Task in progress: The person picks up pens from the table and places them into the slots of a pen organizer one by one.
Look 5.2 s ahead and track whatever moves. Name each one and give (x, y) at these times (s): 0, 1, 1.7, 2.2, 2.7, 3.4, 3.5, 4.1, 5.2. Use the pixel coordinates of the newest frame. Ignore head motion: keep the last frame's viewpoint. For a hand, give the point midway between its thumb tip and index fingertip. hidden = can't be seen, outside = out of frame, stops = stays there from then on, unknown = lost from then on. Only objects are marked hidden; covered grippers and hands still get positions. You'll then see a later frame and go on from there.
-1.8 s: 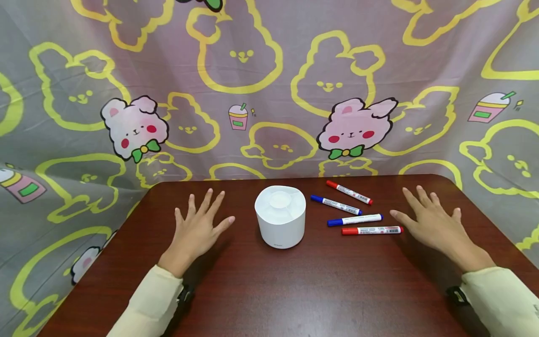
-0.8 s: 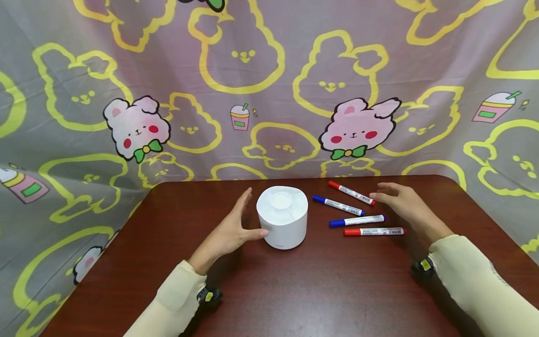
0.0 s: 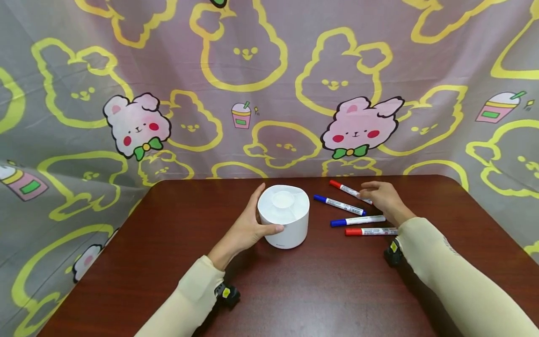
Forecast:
red-capped white marker: (352, 192) (351, 193) (356, 188) (360, 184) (352, 174) (329, 175) (327, 177) (314, 187) (304, 201)
right hand: (360, 191) (360, 194) (365, 184) (367, 180) (363, 166) (338, 161) (336, 162) (319, 169) (302, 190)

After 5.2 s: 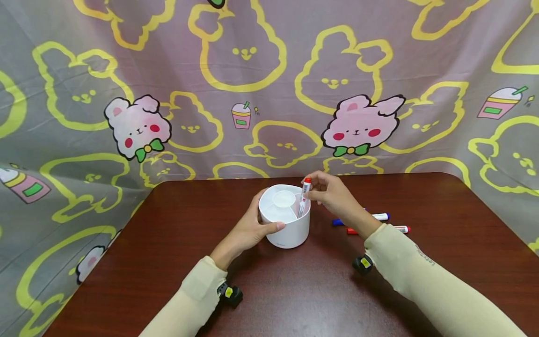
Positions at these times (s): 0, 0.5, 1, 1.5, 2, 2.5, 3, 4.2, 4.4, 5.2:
red-capped white marker: (304, 200) (300, 208) (299, 213) stops
right hand: (303, 190) (302, 195) (312, 191) (337, 188) (353, 191) (355, 195) (355, 200) (353, 207) (352, 206) (353, 197)

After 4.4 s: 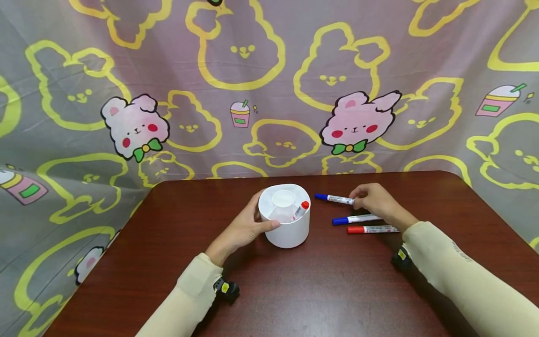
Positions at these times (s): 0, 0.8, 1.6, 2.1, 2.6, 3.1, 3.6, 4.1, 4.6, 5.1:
blue-capped white marker: (340, 199) (345, 195) (345, 184) (344, 177) (336, 176) (325, 181) (318, 184) (309, 192) (308, 197) (306, 201)
right hand: (351, 203) (352, 194) (353, 178) (353, 169) (347, 165) (334, 167) (323, 171) (311, 179) (308, 185) (306, 194)

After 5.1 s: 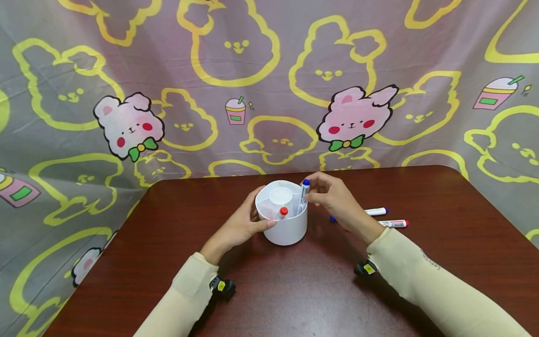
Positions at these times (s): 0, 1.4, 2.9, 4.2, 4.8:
right hand: (303, 191) (305, 196) (372, 196) (373, 206) (371, 211)

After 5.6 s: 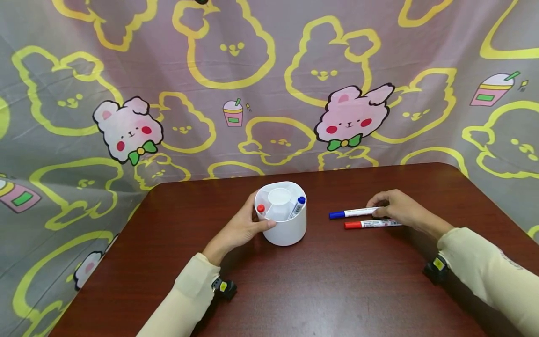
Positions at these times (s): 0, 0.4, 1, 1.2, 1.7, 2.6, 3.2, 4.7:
blue-capped white marker: (358, 212) (358, 208) (360, 201) (361, 199) (358, 192) (345, 179) (330, 175) (304, 193)
right hand: (370, 212) (369, 207) (369, 196) (370, 192) (367, 182) (357, 167) (341, 161) (307, 177)

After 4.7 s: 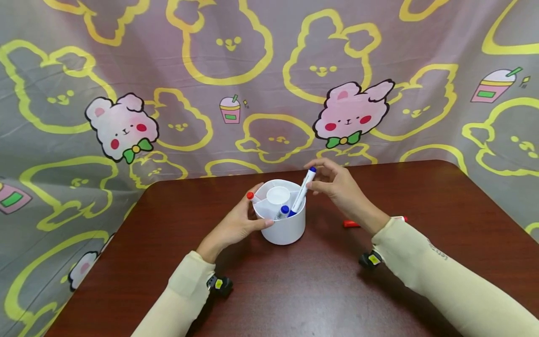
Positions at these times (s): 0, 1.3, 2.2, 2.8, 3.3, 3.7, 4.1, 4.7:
right hand: (306, 176) (298, 187) (327, 187) (355, 190) (379, 198) (393, 205) (395, 209) (391, 216)

